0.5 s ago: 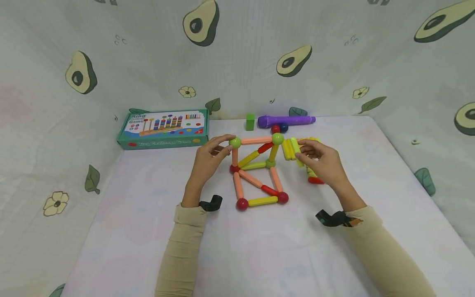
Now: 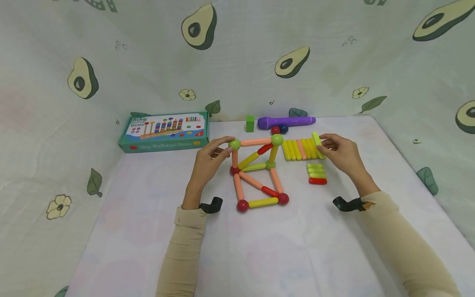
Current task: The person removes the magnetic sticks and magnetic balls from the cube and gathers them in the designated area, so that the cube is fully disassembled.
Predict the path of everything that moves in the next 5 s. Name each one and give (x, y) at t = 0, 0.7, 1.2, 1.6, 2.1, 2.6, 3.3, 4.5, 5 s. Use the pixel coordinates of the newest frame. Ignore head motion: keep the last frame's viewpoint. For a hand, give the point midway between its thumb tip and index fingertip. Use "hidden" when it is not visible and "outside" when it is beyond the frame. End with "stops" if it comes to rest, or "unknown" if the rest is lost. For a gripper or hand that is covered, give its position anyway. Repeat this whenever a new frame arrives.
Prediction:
green magnetic ball: (277, 139) (277, 139) (277, 139) (277, 139) (276, 139) (278, 139) (280, 144) (322, 170) (334, 186)
short red magnetic stick: (265, 148) (265, 148) (265, 148) (265, 148) (265, 148) (265, 150) (267, 151) (305, 169) (318, 182)
right hand: (323, 142) (331, 145) (330, 145) (295, 141) (273, 139) (273, 140) (275, 145) (308, 173) (324, 186)

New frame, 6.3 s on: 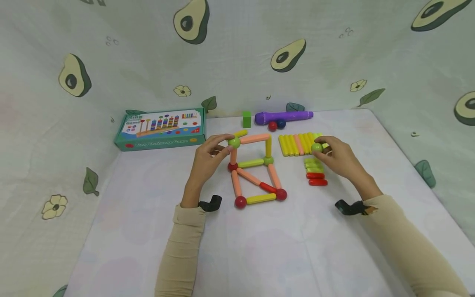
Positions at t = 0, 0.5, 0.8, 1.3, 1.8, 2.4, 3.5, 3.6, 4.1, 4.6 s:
green magnetic ball: (317, 148) (296, 124) (292, 123) stops
long pink magnetic stick: (255, 138) (255, 138) (255, 138) (255, 138) (255, 138) (253, 139) (323, 132) (326, 132) (332, 140) (327, 141)
right hand: (318, 147) (300, 125) (296, 123) (296, 120) (271, 134) (264, 141) (333, 134) (336, 135) (340, 141) (334, 144)

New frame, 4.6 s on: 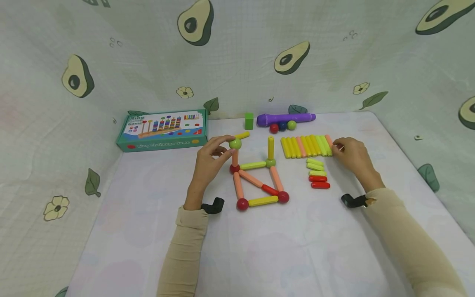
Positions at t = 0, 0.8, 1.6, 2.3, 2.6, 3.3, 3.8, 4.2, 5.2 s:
long yellow magnetic stick: (271, 148) (271, 147) (276, 149) (313, 132) (329, 134) (338, 142) (334, 143) stops
left hand: (234, 144) (235, 144) (236, 144) (236, 144) (236, 144) (236, 145) (232, 144) (234, 146) (237, 154)
right hand: (337, 146) (271, 154) (279, 157) (321, 139) (338, 140) (345, 146) (333, 146) (273, 147) (237, 147)

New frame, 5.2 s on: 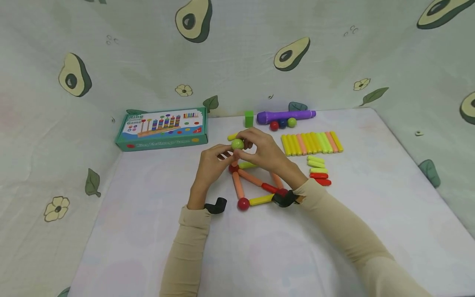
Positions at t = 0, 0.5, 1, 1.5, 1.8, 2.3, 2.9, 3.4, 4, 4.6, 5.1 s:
long yellow magnetic stick: (234, 136) (234, 136) (234, 136) (234, 136) (234, 136) (234, 136) (238, 136) (267, 129) (282, 142) (279, 145) (279, 146)
green magnetic ball: (237, 145) (274, 121) (299, 117) (300, 120) stops
right hand: (237, 145) (275, 120) (303, 116) (304, 119) (301, 114) (254, 128) (247, 137) (274, 131) (286, 143) (282, 151) (262, 151)

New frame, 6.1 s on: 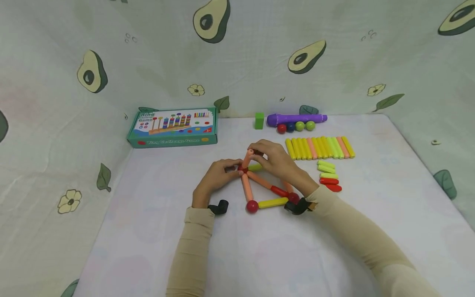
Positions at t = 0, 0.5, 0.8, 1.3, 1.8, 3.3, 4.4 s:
long pink magnetic stick: (247, 159) (283, 134) (289, 140) (285, 145) (274, 150) (286, 146) (288, 150)
red magnetic ball: (293, 198) (293, 198) (293, 198) (293, 198) (293, 198) (293, 198) (288, 213)
right hand: (250, 156) (285, 132) (290, 143) (288, 153) (284, 155) (289, 160) (288, 220)

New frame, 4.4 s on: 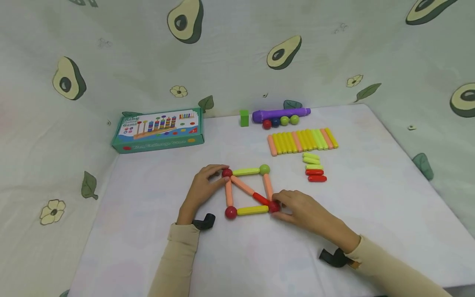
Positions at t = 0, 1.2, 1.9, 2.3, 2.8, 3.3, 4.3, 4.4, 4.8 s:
red magnetic ball: (275, 206) (280, 214) (306, 133) (310, 117) (305, 118) stops
long yellow magnetic stick: (252, 210) (252, 210) (252, 210) (252, 210) (252, 210) (252, 210) (242, 219) (242, 220) (249, 219)
right hand: (274, 213) (272, 219) (307, 133) (312, 116) (308, 118) (310, 119) (243, 221) (243, 221) (249, 219)

